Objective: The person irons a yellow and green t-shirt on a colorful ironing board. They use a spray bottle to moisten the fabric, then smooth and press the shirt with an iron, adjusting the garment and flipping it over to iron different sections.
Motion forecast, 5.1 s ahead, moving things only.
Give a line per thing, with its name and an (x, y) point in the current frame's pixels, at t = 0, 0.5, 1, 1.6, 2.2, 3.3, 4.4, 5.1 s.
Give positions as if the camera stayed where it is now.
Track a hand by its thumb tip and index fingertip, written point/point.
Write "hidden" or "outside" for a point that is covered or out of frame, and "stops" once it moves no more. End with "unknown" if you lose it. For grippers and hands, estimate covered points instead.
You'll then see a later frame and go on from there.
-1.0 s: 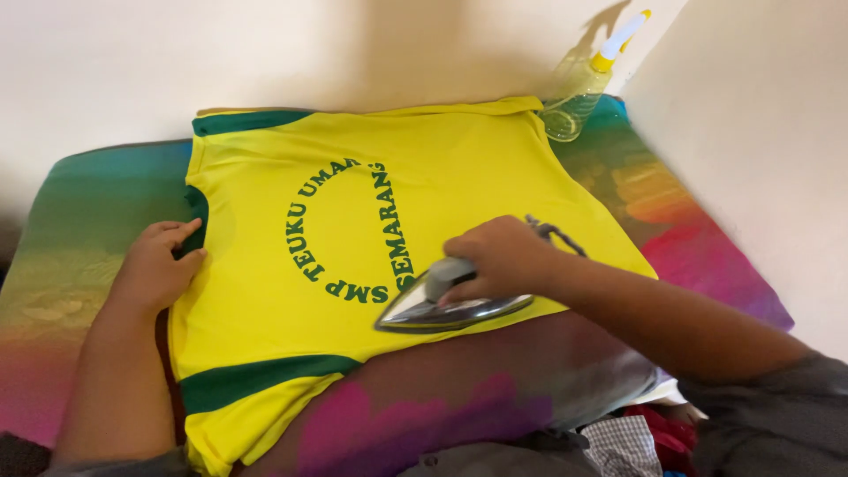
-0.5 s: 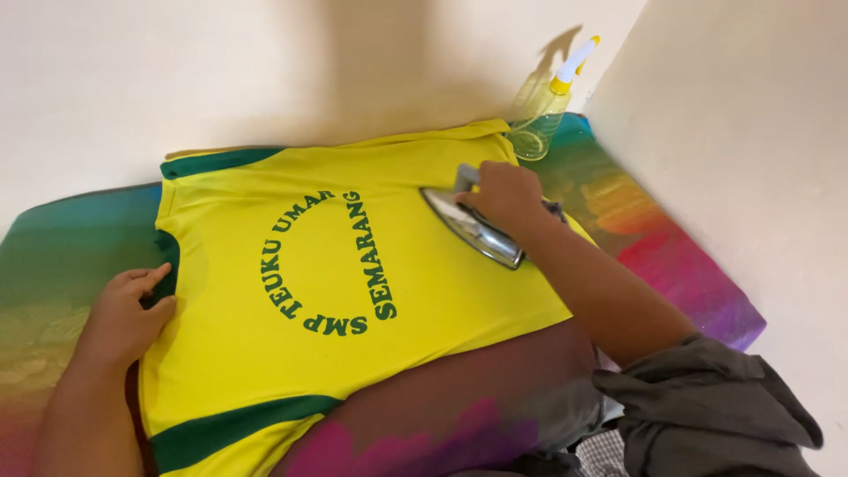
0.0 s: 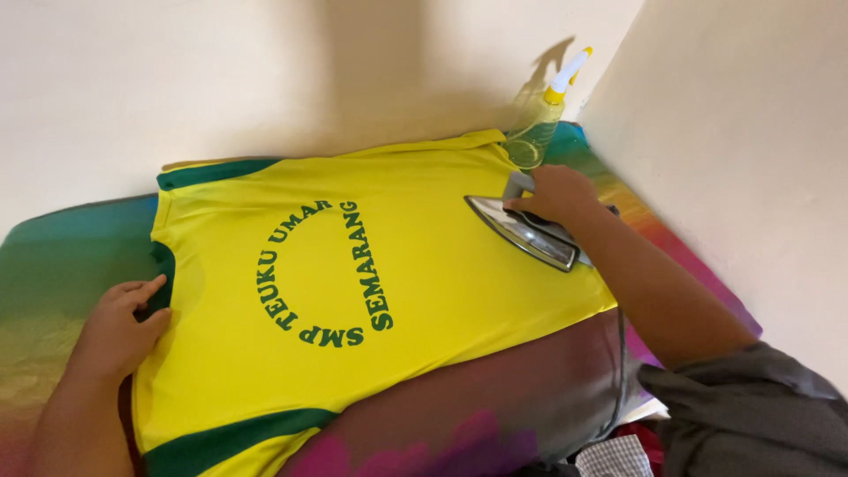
silver clothes iron with grey handle: (527, 228) (542, 206) (585, 244) (580, 265) (503, 306) (245, 365) (241, 338) (295, 277)
left hand: (166, 314)/(161, 278) (158, 317)/(152, 279) (158, 315)/(153, 277) (153, 307)/(123, 272) (149, 332)/(130, 357) (140, 329)/(132, 336) (123, 328)/(123, 333) (118, 331)/(116, 337)
right hand: (509, 207)/(542, 190) (528, 182)/(561, 175) (565, 232)/(589, 215) (563, 258)/(585, 233) (500, 308)/(511, 280) (209, 368)/(232, 322) (209, 341)/(226, 303) (267, 272)/(287, 237)

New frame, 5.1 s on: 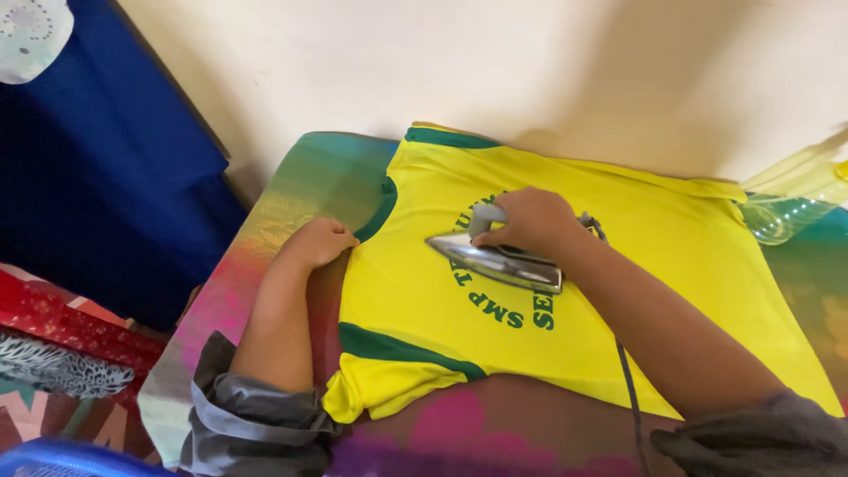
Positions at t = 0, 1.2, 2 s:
silver clothes iron with grey handle: (498, 256) (576, 268) (573, 302)
right hand: (480, 241)/(504, 217) (558, 261)/(577, 234) (559, 298)/(574, 263)

